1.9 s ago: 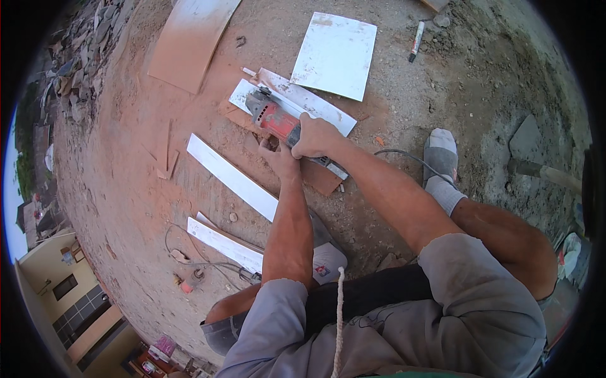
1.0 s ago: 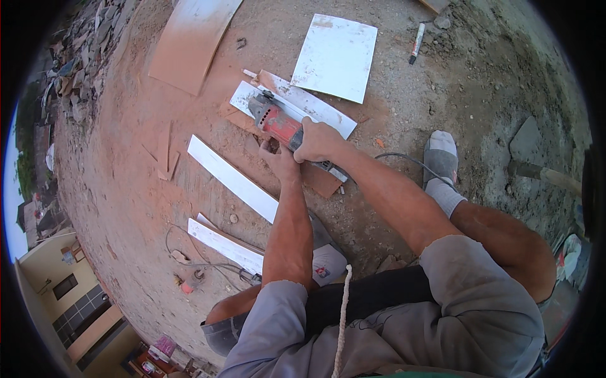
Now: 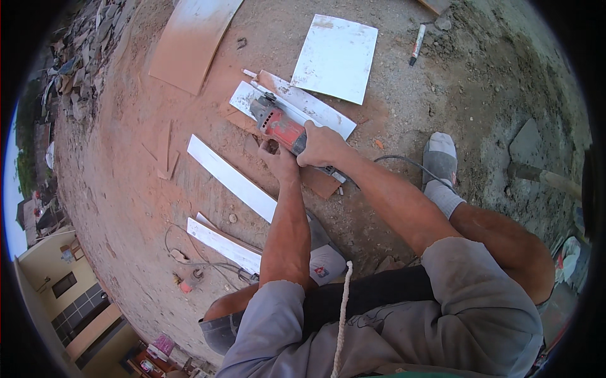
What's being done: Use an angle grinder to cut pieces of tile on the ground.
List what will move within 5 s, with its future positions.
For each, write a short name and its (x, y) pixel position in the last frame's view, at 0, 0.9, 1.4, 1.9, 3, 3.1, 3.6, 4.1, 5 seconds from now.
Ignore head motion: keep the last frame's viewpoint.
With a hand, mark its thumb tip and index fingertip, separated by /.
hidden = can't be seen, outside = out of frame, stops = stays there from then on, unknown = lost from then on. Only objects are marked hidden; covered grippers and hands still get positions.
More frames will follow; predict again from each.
red and grey angle grinder: (281, 127) (285, 131) (283, 128) (285, 128) (288, 132) (288, 132) (291, 134) (293, 136) (296, 136)
left hand: (282, 137)/(267, 139) (279, 139)/(261, 126) (279, 140)/(261, 127) (271, 137)/(261, 126) (261, 131)/(256, 116) (261, 129)/(257, 116) (264, 127)/(258, 116) stops
right hand: (306, 162)/(313, 135) (309, 165)/(317, 136) (306, 161)/(315, 133) (309, 161)/(317, 134) (311, 166)/(320, 138) (310, 166)/(319, 138) (313, 168)/(323, 141) (317, 170)/(326, 142) (321, 171)/(329, 144)

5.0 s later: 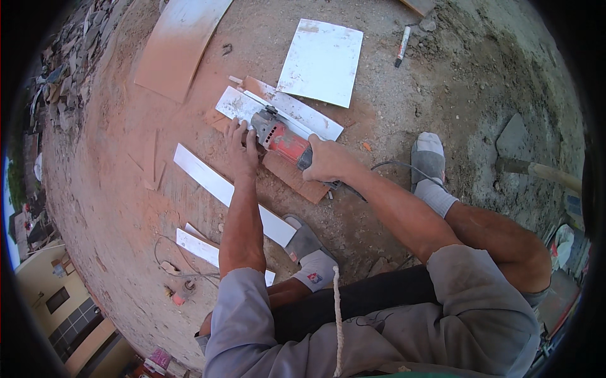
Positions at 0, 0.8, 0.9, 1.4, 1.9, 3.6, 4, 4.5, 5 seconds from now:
red and grey angle grinder: (284, 142) (287, 145) (288, 144) (281, 141) (280, 139) (290, 147) (291, 148) (293, 149) (297, 151)
right hand: (310, 175)/(318, 148) (313, 179)/(320, 151) (313, 179)/(320, 150) (305, 174)/(312, 147) (305, 174)/(312, 147) (314, 182)/(322, 154) (318, 183)/(324, 155) (318, 183)/(326, 156) (325, 187)/(330, 160)

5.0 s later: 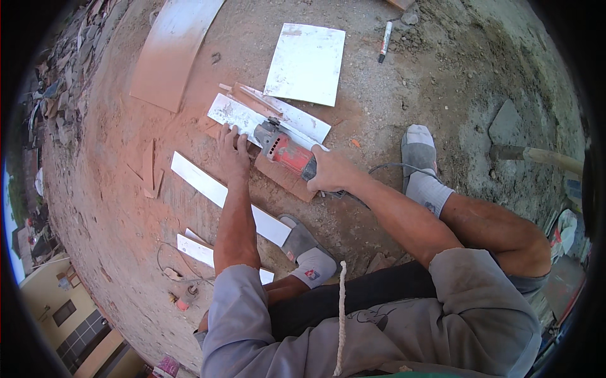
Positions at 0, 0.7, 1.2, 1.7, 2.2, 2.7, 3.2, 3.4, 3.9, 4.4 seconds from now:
red and grey angle grinder: (287, 152) (288, 153) (289, 153) (293, 157) (290, 156) (295, 159) (296, 159) (298, 161) (296, 158) (303, 163)
right hand: (316, 186)/(320, 159) (317, 186)/(322, 159) (316, 185)/(321, 158) (322, 190)/(327, 164) (318, 188)/(323, 161) (324, 193)/(329, 166) (324, 191)/(329, 165) (326, 193)/(332, 166) (325, 190)/(329, 165) (329, 196)/(335, 166)

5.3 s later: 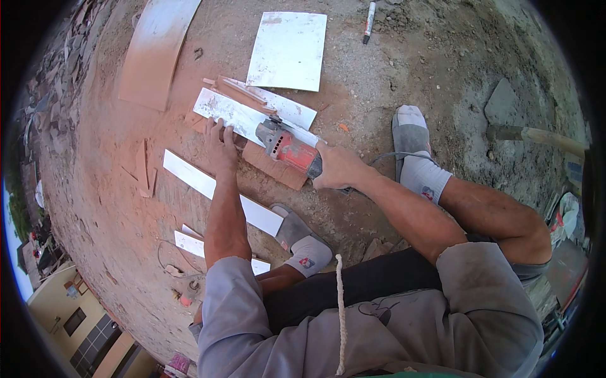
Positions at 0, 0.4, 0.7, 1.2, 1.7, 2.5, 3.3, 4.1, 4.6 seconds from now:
red and grey angle grinder: (291, 151) (292, 152) (291, 153) (295, 154) (296, 154) (302, 157) (282, 148) (285, 148) (297, 154)
left hand: (230, 129)/(222, 121) (230, 129)/(222, 121) (229, 129)/(222, 122) (229, 129)/(222, 122) (230, 128)/(221, 121) (230, 127)/(221, 120) (249, 140)/(223, 127) (251, 139)/(224, 139) (253, 136)/(222, 139)
right hand: (320, 183)/(324, 152) (320, 185)/(325, 155) (321, 185)/(326, 156) (325, 187)/(329, 156) (326, 187)/(330, 156) (331, 190)/(334, 158) (315, 181)/(318, 153) (314, 181)/(318, 153) (327, 186)/(330, 156)

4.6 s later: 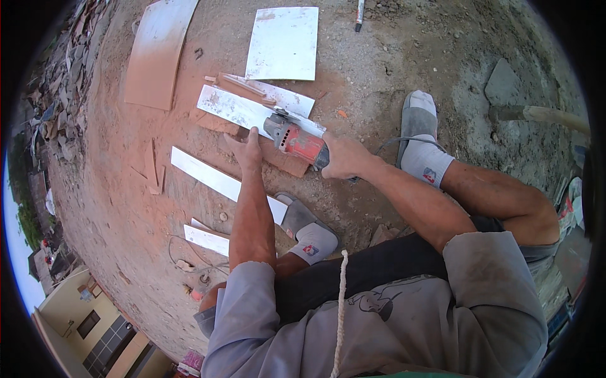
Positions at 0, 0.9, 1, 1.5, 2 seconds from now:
red and grey angle grinder: (297, 142) (302, 146) (303, 146) (306, 147) (310, 149)
right hand: (329, 172)/(330, 143) (334, 176)/(336, 148) (334, 176)/(337, 148) (336, 179)/(340, 150) (339, 180)/(344, 151)

